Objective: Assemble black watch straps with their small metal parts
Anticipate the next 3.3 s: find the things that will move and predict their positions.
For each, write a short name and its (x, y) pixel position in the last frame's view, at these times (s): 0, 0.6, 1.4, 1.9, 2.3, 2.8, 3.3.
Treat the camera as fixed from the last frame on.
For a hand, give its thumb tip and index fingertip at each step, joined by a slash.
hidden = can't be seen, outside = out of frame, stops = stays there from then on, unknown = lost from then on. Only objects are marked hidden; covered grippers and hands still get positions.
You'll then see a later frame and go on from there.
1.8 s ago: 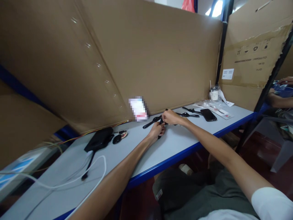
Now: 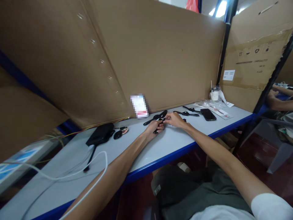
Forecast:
left hand: (163, 122)/(161, 121) (166, 123)/(162, 122) (166, 124)/(164, 123) (166, 124)/(163, 123) (166, 124)/(163, 122) (166, 122)/(162, 121) (167, 117)/(163, 118)

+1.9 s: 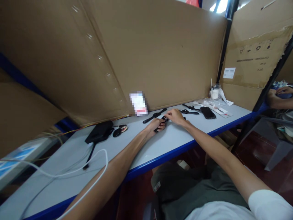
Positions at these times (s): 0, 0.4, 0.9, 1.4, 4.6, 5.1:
black wristwatch: (164, 119) (164, 119) (163, 118) (162, 114) (162, 112) (161, 112)
left hand: (166, 122)/(162, 121) (166, 122)/(162, 120) (165, 120)/(161, 119) (167, 115)/(162, 116) unknown

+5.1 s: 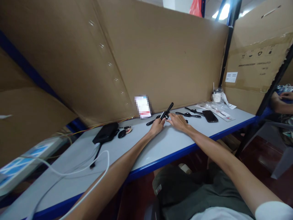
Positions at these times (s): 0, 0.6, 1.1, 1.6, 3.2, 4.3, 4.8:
black wristwatch: (164, 114) (165, 114) (165, 115) (164, 115) (164, 116) (166, 115) (159, 110)
right hand: (167, 120)/(169, 117) (169, 115)/(169, 117) (169, 117)/(168, 116) (166, 119)/(167, 116) (169, 119)/(168, 117) (169, 119)/(167, 117) (159, 120)/(158, 122)

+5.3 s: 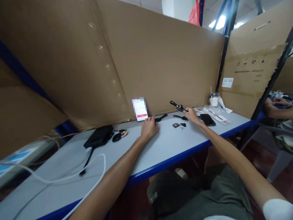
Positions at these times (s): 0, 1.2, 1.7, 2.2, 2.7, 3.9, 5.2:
black wristwatch: (180, 108) (191, 116) (191, 116) hidden hidden hidden hidden
black wristwatch: (157, 120) (160, 123) (161, 121) (164, 120) (166, 121) (163, 120) (166, 117)
small grey square plate: (176, 125) (176, 125) (176, 125) (176, 125) (176, 125) (176, 125) (169, 127)
small black watch part: (183, 125) (183, 125) (183, 125) (183, 125) hidden (168, 123) (171, 122)
left hand: (157, 122)/(156, 117) (157, 125)/(154, 125) (157, 125)/(156, 125) (162, 122)/(159, 124) (164, 123)/(161, 124) (162, 122)/(160, 123) (160, 117)/(163, 122)
right hand: (184, 112)/(184, 114) (178, 124)/(181, 123) (171, 126)/(173, 125) (181, 122)/(182, 121) (180, 127)/(179, 124) (170, 124)/(170, 122) (168, 129)/(169, 127)

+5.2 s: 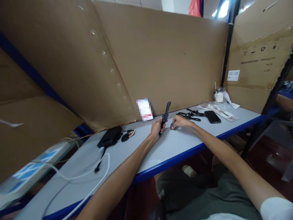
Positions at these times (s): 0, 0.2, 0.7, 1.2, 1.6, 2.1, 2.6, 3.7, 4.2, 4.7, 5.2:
small grey square plate: (173, 126) (176, 116) (187, 104) (172, 117) (170, 119) (171, 120) (170, 120) (168, 118) stops
left hand: (163, 116)/(166, 121) (162, 117)/(165, 121) (165, 118)/(164, 122) (168, 119)/(167, 122) (169, 119)/(167, 123) (172, 120)/(168, 124) (170, 119)/(167, 124) stops
right hand: (172, 128)/(173, 126) (174, 116)/(176, 116) (186, 106)/(187, 105) (170, 117)/(173, 120) (171, 122)/(172, 121) (171, 121)/(171, 120) (171, 120)/(172, 120) (182, 120)/(182, 120) (180, 121)/(180, 119) (176, 123)/(177, 121) (176, 116)/(176, 117)

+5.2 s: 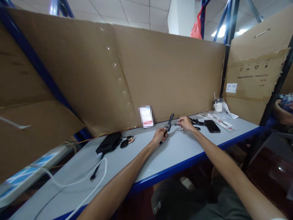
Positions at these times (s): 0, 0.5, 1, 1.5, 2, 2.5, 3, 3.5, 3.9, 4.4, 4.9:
black wristwatch: (168, 127) (169, 131) (169, 128) (171, 128) (170, 129) (170, 131) (166, 133) (166, 133) (169, 133) stops
small black watch part: (177, 124) (170, 129) (171, 126) hidden hidden hidden hidden hidden hidden hidden hidden
left hand: (169, 128)/(166, 131) (170, 129)/(168, 132) (169, 129)/(168, 131) (171, 129)/(168, 132) (169, 129)/(168, 132) (170, 130)/(168, 133) (170, 132)/(168, 134) stops
right hand: (177, 124)/(176, 124) (170, 128)/(171, 126) (173, 122)/(175, 124) (181, 134)/(183, 132) (180, 132)/(180, 132) (169, 126)/(169, 127) (168, 130)/(167, 131) (168, 131)/(165, 131) (171, 127)/(169, 128) (170, 127)/(171, 128) (170, 128)/(168, 128)

